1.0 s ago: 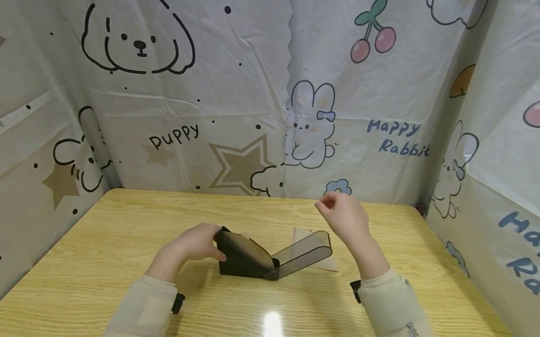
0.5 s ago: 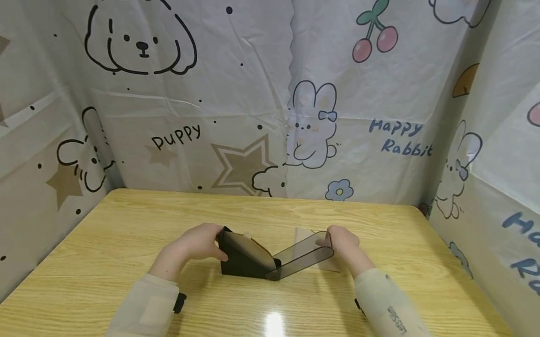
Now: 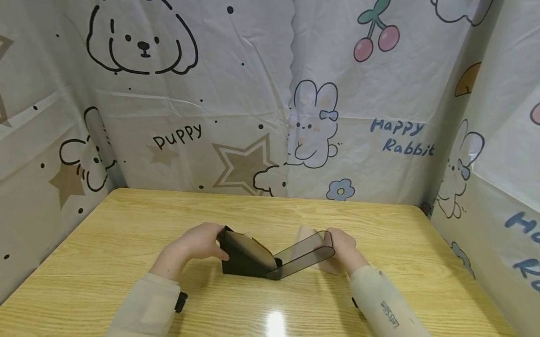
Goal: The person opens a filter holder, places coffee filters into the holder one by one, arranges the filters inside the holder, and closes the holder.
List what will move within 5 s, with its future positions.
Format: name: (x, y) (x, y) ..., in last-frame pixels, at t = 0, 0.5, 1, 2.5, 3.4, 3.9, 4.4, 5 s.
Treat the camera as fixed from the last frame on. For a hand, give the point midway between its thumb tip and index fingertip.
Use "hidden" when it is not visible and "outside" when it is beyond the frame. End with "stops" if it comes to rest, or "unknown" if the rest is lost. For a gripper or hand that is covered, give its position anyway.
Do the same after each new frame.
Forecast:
brown paper coffee filter: (316, 249) (317, 246) (319, 227) (313, 204) (294, 208) (279, 215) (271, 220) (261, 231)
right hand: (317, 245) (324, 237) (322, 219) (321, 199) (303, 204) (288, 210) (279, 216) (269, 226)

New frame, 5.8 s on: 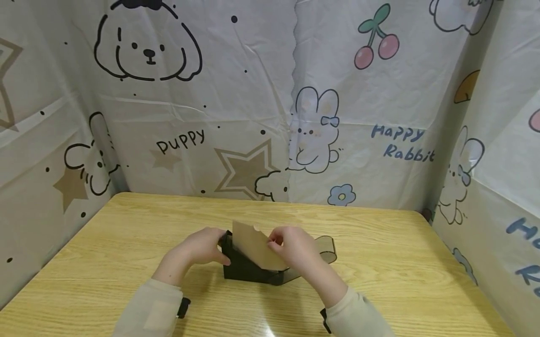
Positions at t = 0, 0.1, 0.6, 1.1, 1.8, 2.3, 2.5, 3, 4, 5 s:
black filter holder with clear hinged lid: (246, 267) (246, 267) (246, 266) (246, 265) (246, 265) (247, 264) (247, 263) (248, 264) (254, 263) (263, 262)
right hand: (263, 243) (262, 244) (259, 249) (259, 252) (263, 252) (301, 245) (303, 248) (290, 236) (267, 236) (266, 236)

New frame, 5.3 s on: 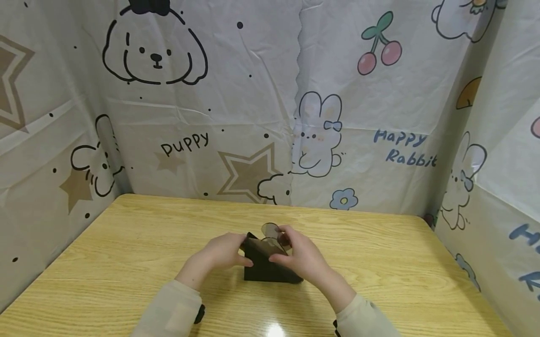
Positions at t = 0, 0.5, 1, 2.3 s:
right hand: (267, 240) (265, 242) (264, 243) (266, 252)

